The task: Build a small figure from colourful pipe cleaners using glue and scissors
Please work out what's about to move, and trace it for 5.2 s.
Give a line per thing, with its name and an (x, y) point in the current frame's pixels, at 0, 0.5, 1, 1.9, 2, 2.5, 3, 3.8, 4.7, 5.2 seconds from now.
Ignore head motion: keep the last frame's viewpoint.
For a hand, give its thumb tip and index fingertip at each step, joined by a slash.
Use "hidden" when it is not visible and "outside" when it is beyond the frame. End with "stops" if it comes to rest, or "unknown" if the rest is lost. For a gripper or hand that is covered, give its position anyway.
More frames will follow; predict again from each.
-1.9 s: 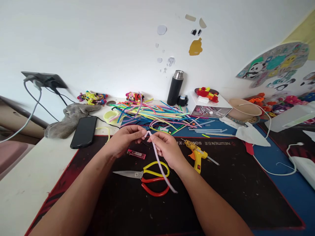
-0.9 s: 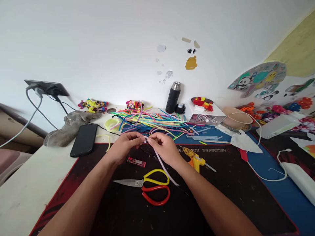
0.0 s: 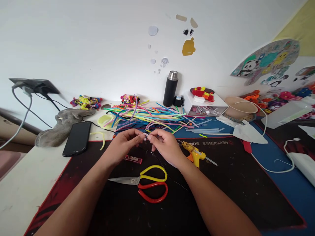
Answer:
lilac pipe cleaner: (146, 137) (145, 141) (145, 142) (161, 161) (160, 161) (159, 162) (159, 160) (165, 162) (167, 165) (171, 170)
right hand: (148, 136)/(148, 140) (148, 139)/(146, 143) (147, 139)/(146, 143) (143, 138)/(144, 141) (142, 138)/(143, 142) (141, 138)/(144, 142) (145, 135)/(146, 139) (145, 136)/(147, 140) (144, 137)/(147, 141) (144, 139)/(145, 142)

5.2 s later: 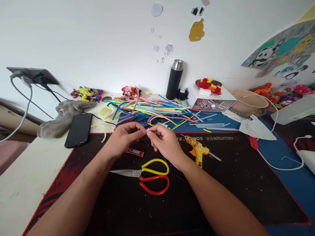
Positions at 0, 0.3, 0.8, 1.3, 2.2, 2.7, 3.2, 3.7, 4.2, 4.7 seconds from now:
lilac pipe cleaner: (173, 165) (146, 130) (145, 133) (148, 133) (147, 129) (149, 131) (173, 163) (173, 161) stops
right hand: (146, 132)/(147, 135) (146, 133)/(145, 135) (147, 138)/(145, 139) (150, 133)/(149, 137) (150, 130)/(149, 134) stops

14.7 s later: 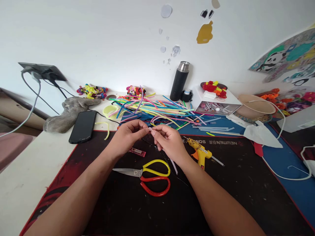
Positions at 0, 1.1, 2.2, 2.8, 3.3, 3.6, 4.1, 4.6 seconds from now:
lilac pipe cleaner: (172, 161) (172, 161) (173, 165) (166, 155) (166, 149) stops
left hand: (152, 128)/(147, 132) (152, 128)/(152, 129) (151, 127)/(148, 130) (156, 128)/(152, 131) (156, 127)/(151, 133) (153, 127)/(149, 133) (156, 128)/(152, 130) (154, 131)/(155, 130)
right hand: (150, 130)/(150, 133) (151, 130)/(152, 134) (151, 133)/(150, 137) (151, 130)/(151, 133) (155, 125)/(156, 132) stops

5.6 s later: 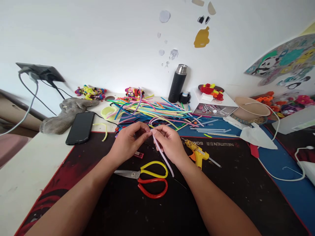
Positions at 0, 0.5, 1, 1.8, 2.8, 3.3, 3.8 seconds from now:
lilac pipe cleaner: (161, 153) (157, 152) (160, 150) (131, 136) (138, 150) (129, 157) (132, 154)
left hand: (152, 132)/(149, 134) (152, 129)/(149, 128) (160, 140)/(157, 141) (135, 116)/(128, 120) (154, 134)/(150, 135) (151, 129)/(148, 131) (146, 122)/(141, 128)
right hand: (150, 129)/(152, 134) (150, 129)/(152, 134) (153, 127)/(153, 132) (155, 125)/(151, 130) (155, 124)/(154, 129) (150, 129)/(150, 134) (152, 127)/(151, 132)

